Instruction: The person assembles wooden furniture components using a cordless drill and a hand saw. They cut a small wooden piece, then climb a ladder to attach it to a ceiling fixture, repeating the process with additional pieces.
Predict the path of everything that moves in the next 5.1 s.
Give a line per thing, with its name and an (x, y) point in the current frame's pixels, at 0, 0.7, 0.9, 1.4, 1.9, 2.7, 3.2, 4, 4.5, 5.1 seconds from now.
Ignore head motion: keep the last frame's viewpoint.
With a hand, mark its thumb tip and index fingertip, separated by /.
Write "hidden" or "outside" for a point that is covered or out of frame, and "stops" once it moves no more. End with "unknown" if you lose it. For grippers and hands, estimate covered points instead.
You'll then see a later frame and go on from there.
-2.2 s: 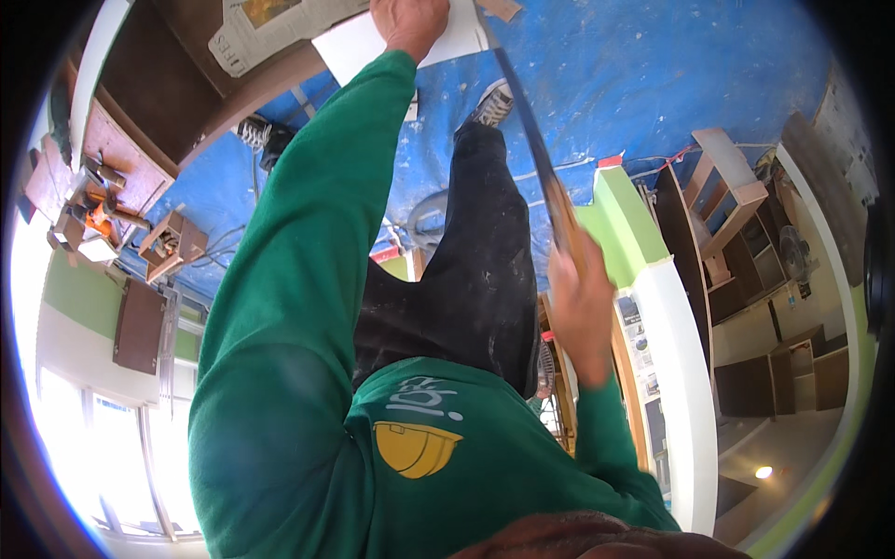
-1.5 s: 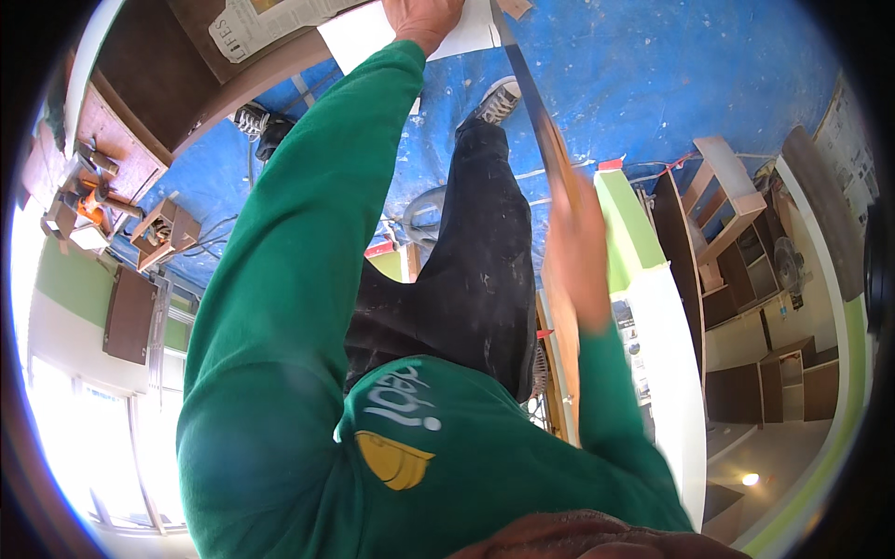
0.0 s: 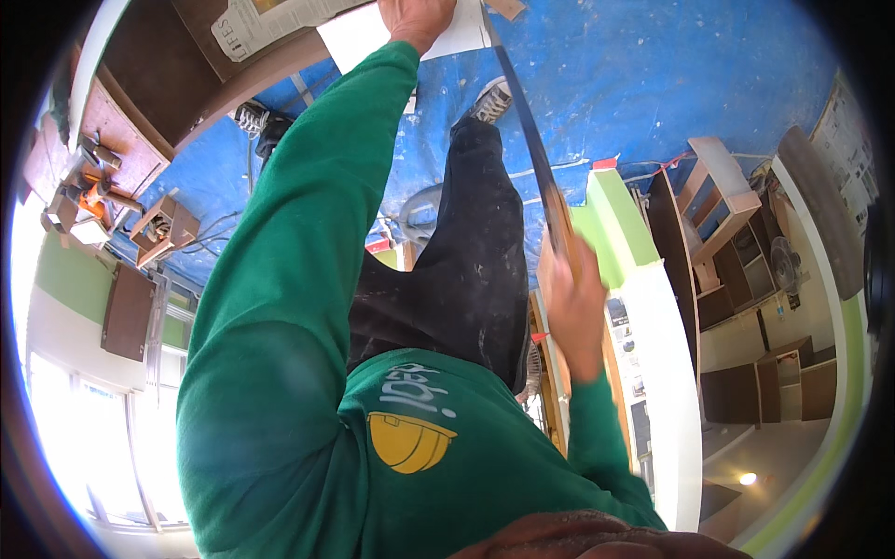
hand saw with wooden handle: (537, 157) (533, 134) (505, 26) (510, 29) (514, 78) (509, 79) (503, 36) (531, 151) (520, 132) (520, 145)
right hand: (557, 259)/(572, 229) (548, 222)/(559, 199) (502, 47)/(513, 41) (509, 51)/(514, 49) (512, 123)/(519, 109) (515, 123)/(527, 120) (506, 57)/(510, 59) (543, 238)/(548, 214) (531, 208)/(546, 186) (532, 238)/(549, 211)

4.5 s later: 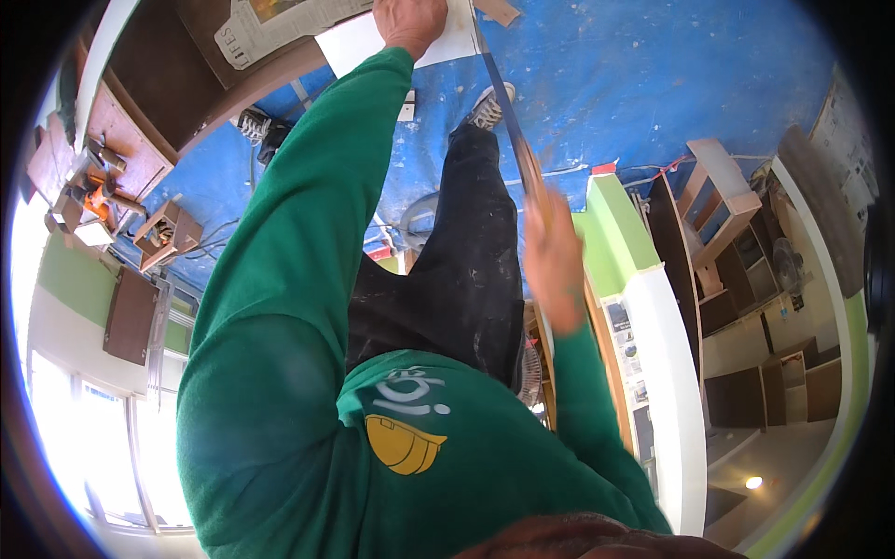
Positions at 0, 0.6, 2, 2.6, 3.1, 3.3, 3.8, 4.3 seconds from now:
hand saw with wooden handle: (515, 133) (515, 145) (500, 93) (500, 84) (506, 136) (495, 77) (488, 48) (482, 62)
right hand: (528, 208)/(543, 185) (530, 238)/(547, 210) (502, 146)/(515, 135) (497, 123)/(511, 111) (505, 176)/(520, 158) (491, 123)/(508, 107) (491, 107)/(505, 97) (493, 114)/(506, 98)

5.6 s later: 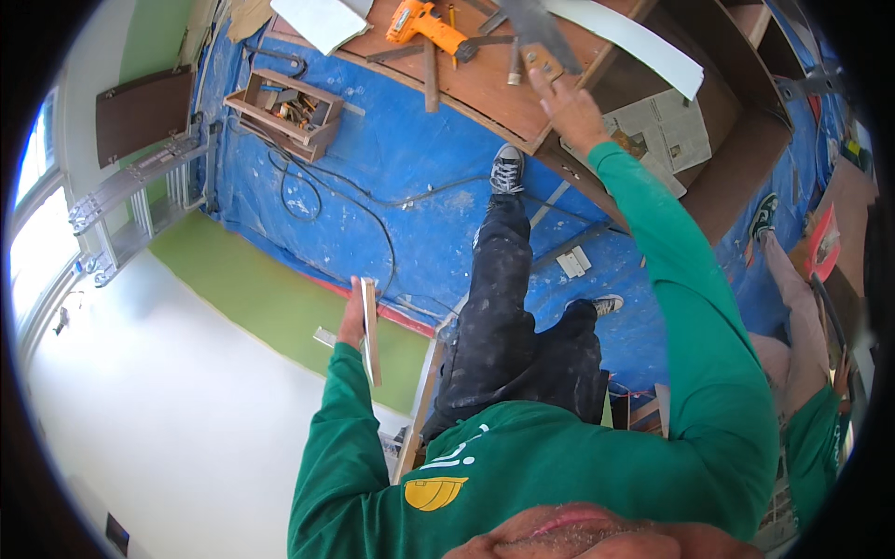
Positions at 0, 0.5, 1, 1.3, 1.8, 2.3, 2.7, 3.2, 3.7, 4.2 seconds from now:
hand saw with wooden handle: (538, 31) (507, 6) stops
small plywood piece with one white face: (371, 331) (412, 312) (401, 350) (400, 321) (460, 266) (608, 315) (657, 315) (795, 325) (860, 328) hidden
orange cordless drill: (422, 24) (422, 24) (406, 25) (525, 183) (662, 405) (636, 449) (711, 429) (797, 389) (862, 334) hidden
left hand: (353, 277)/(378, 291) (405, 252)/(431, 265) (399, 305)/(420, 309) (387, 271)/(417, 289) (486, 244)/(475, 242) (658, 289)/(637, 280) (682, 295)/(673, 313) (819, 308)/(822, 302) unknown
right hand: (545, 104)/(535, 71) (469, 90)/(486, 45) (439, 56)/(441, 17) (508, 210)/(540, 133) (653, 413)/(663, 402) (626, 452)/(629, 453) (663, 436)/(664, 433) (788, 384)/(791, 377) (857, 333)/(857, 321) unknown

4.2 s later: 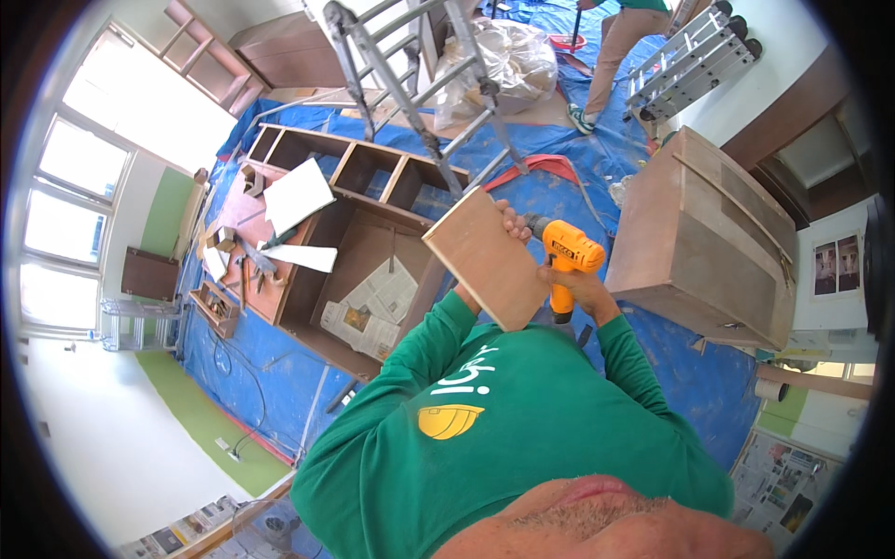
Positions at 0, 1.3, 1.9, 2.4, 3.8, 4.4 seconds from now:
small plywood piece with one white face: (487, 260) (513, 182) (477, 153) (477, 144) hidden hidden
orange cordless drill: (566, 254) (568, 163) (516, 125) (519, 112) (563, 54) outside
left hand: (488, 214)/(506, 202) (499, 176)/(506, 177) (343, 138)/(338, 146) (236, 161)/(240, 164) outside/(312, 7) (319, 4)/(309, 13)
right hand: (543, 273)/(547, 262) (551, 196)/(553, 186) (515, 160)/(517, 147) (514, 145)/(516, 134) (554, 82)/(555, 79) outside

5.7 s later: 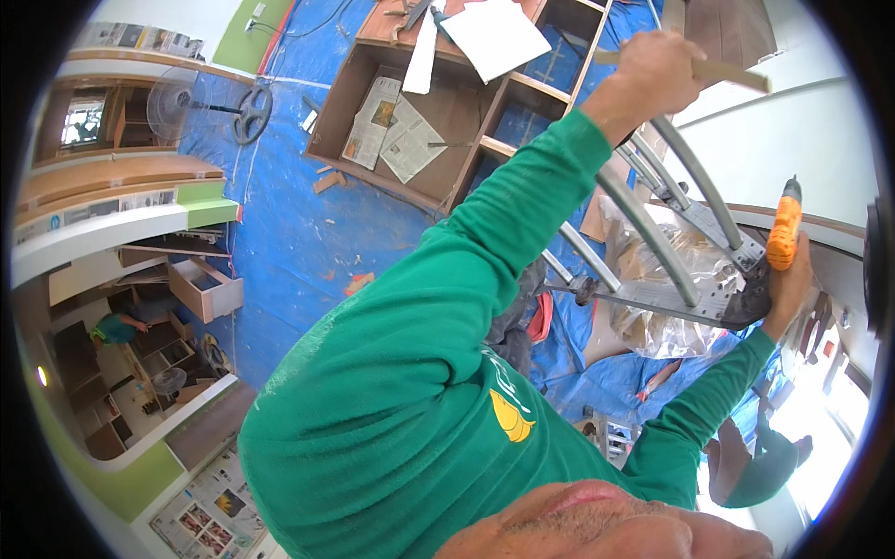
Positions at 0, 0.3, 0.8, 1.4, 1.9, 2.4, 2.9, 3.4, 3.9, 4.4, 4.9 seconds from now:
small plywood piece with one white face: (692, 68) (684, 72) (698, 72) (659, 40) (673, 49) (672, 74) (665, 84) (658, 80) (647, 87) hidden hidden
orange cordless drill: (785, 231) (773, 226) (759, 222) (751, 215) (751, 224) (760, 239) (755, 238) hidden hidden hidden hidden
left hand: (695, 79)/(694, 66) (679, 80)/(684, 63) (669, 74)/(675, 55) (643, 63)/(629, 44) (652, 65)/(641, 45) (659, 83)/(669, 60) (654, 100)/(666, 72) (652, 95)/(660, 71) (648, 98)/(644, 83) unknown
right hand: (779, 241)/(793, 231) (772, 247)/(785, 232) (771, 238)/(776, 231) (764, 232)/(767, 225) (767, 242)/(768, 232) (763, 248)/(779, 234) (754, 252)/(771, 238) unknown

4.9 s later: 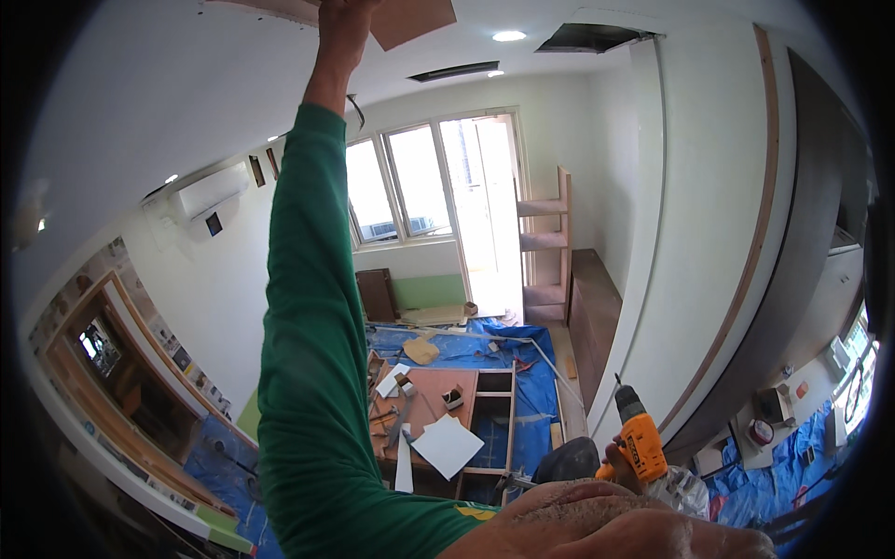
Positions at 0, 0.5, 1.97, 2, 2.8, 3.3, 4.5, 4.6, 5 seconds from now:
orange cordless drill: (638, 442) (653, 444) (637, 454) (637, 454) (626, 439) (612, 444) (568, 424) stops
left hand: outside outside outside outside outside outside outside outside/(517, 555) (530, 551)/(536, 549)
right hand: (611, 443)/(621, 437) (628, 447)/(637, 443) (611, 454)/(616, 453) (610, 455)/(615, 453) (600, 447)/(604, 444) (582, 444)/(586, 440) (545, 440)/(548, 434) stops

